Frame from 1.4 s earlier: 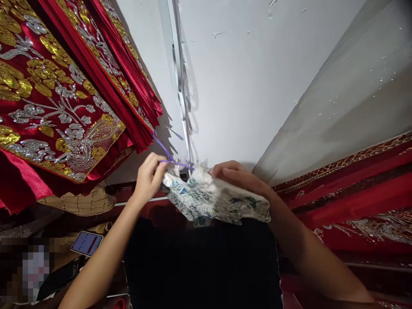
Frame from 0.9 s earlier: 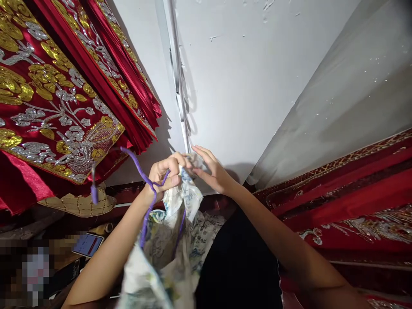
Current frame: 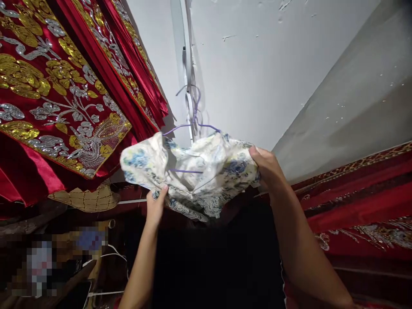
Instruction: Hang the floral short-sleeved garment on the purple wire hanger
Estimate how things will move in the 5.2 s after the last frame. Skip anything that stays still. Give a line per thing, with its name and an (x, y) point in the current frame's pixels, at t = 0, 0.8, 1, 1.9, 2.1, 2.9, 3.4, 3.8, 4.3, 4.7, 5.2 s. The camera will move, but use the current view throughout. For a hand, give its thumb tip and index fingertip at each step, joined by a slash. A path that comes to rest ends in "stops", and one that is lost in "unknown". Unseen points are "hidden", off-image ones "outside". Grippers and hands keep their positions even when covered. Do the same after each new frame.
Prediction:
floral short-sleeved garment: (193, 176) (177, 181) (177, 181) (193, 170) (186, 172) (186, 170) (194, 176) (193, 172) (191, 174) (193, 171) (210, 183)
left hand: (167, 186)/(164, 182) (182, 208)/(184, 201) (184, 210)/(186, 204) (198, 199)/(198, 202) (199, 198)/(198, 203) (201, 204)/(199, 206) (190, 164)/(192, 154) (192, 142)/(193, 142) (184, 131)/(186, 131) (129, 160)/(136, 162) (182, 182)/(186, 182)
right hand: (250, 145)/(242, 152) (196, 189)/(199, 199) unknown

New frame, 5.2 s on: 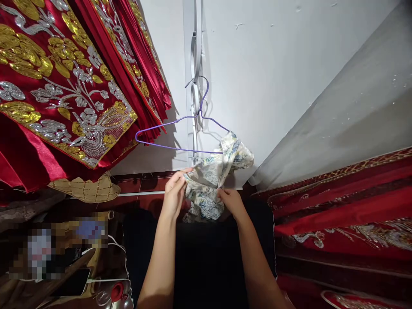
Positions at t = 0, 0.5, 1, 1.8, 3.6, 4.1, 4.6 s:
floral short-sleeved garment: (212, 179) (206, 214) (201, 214) (191, 186) (216, 175) (218, 174) (222, 155)
purple wire hanger: (193, 130) (193, 130) (193, 130) (193, 130) (216, 126) (201, 122) (222, 97)
left hand: (185, 176)/(189, 177) (199, 184)/(216, 184) (200, 213)/(206, 201) (156, 180)/(157, 185) (157, 140)/(161, 135) (162, 138)/(165, 136) (152, 130)/(151, 121)
right hand: (218, 188)/(223, 197) (204, 213)/(210, 215) (211, 230)/(217, 222) (218, 157)/(228, 162) (272, 159)/(272, 148) (237, 126)/(231, 136) (292, 121)/(279, 131)

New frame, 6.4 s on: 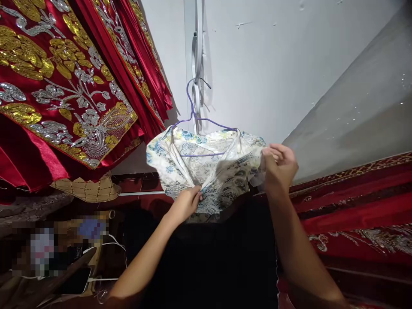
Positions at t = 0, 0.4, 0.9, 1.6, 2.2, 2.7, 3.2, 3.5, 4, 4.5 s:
floral short-sleeved garment: (203, 170) (199, 167) (207, 166) (202, 172) (220, 172) (205, 191) (205, 199) (211, 209) (212, 187) (194, 189)
purple wire hanger: (196, 130) (196, 130) (196, 130) (196, 130) (205, 131) (194, 131) stops
left hand: (202, 194)/(203, 201) (213, 200)/(220, 198) (205, 132)/(195, 123) (207, 150)/(198, 147) (191, 140)/(169, 119) (163, 165)/(169, 164) (215, 214)/(221, 203) (183, 194)/(207, 195) (187, 195)/(188, 199) (156, 189)/(157, 196)
right hand: (266, 151)/(269, 148) (206, 205)/(206, 202) (202, 197)/(204, 203) (219, 138)/(216, 146) (319, 149)/(302, 157) (254, 182)/(250, 186) (210, 166)/(201, 192) (210, 220)/(224, 215) (223, 158)/(213, 158) (219, 163)/(220, 163)

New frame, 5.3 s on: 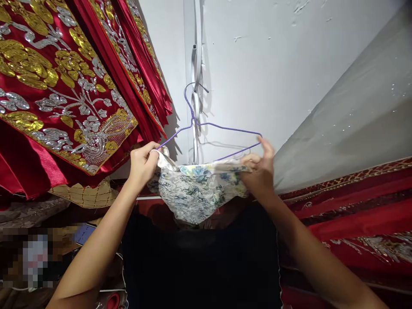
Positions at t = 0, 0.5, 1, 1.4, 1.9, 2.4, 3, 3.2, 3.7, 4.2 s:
floral short-sleeved garment: (196, 187) (212, 180) (208, 178) (215, 170) (169, 236) (199, 192) (196, 179) (182, 174) (197, 169) (195, 165)
purple wire hanger: (200, 139) (196, 134) (192, 132) (185, 120) (149, 186) (205, 146) (202, 125) stops
left hand: (156, 152)/(162, 155) (155, 145)/(155, 138) (158, 142)/(156, 145) (169, 135)/(164, 138) (147, 145)/(169, 167) (160, 174)/(176, 179) (169, 198)/(170, 193) (175, 200)/(175, 194) (195, 211)/(194, 200) (201, 207)/(202, 204)
right hand: (239, 169)/(252, 139) (260, 154)/(261, 157) (250, 149)/(240, 150) (296, 99)/(267, 83) (205, 176)/(203, 152) (265, 160)/(258, 164) (272, 176)/(274, 176) (194, 183)/(196, 190) (197, 199)/(200, 217) (201, 202)/(201, 212)

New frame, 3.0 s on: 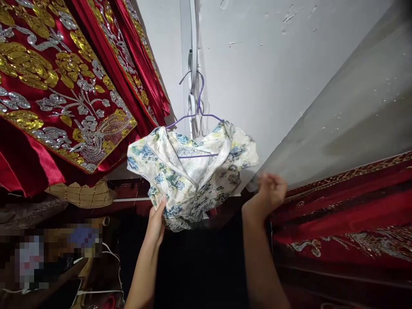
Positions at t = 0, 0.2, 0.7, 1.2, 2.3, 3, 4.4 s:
floral short-sleeved garment: (192, 179) (179, 173) (193, 169) (191, 164) (189, 169) (190, 168) (196, 168)
left hand: (165, 197)/(166, 192) (171, 199)/(172, 193) (191, 210)/(190, 199) (196, 205)/(197, 203) (196, 205)/(196, 212) (196, 202)/(194, 206) (145, 155)/(147, 158)
right hand: (263, 174)/(266, 175) (190, 182)/(192, 189) (193, 197)/(196, 215) (197, 200)/(196, 210) (200, 183)/(201, 185) (207, 134)/(207, 134) (183, 192)/(181, 195)

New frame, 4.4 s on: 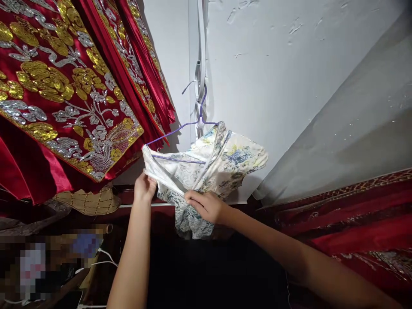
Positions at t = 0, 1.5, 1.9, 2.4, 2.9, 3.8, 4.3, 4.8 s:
floral short-sleeved garment: (203, 176) (216, 238) (191, 199) (207, 189) (216, 188) (214, 185) (222, 171) (244, 196)
purple wire hanger: (196, 133) (196, 133) (196, 133) (220, 134) (209, 132) (201, 130) (206, 115) (207, 146)
left hand: (151, 162)/(153, 165) (192, 233)/(179, 244) (165, 206)/(156, 215) (160, 173)/(161, 174) (172, 147)/(177, 145) (182, 133)/(181, 131) (166, 140)/(169, 137) (184, 156)/(194, 160)
right hand: (190, 201)/(188, 203) (212, 213)/(214, 228) (212, 160)/(208, 157) (235, 161)/(241, 173) (259, 159)/(273, 136) unknown

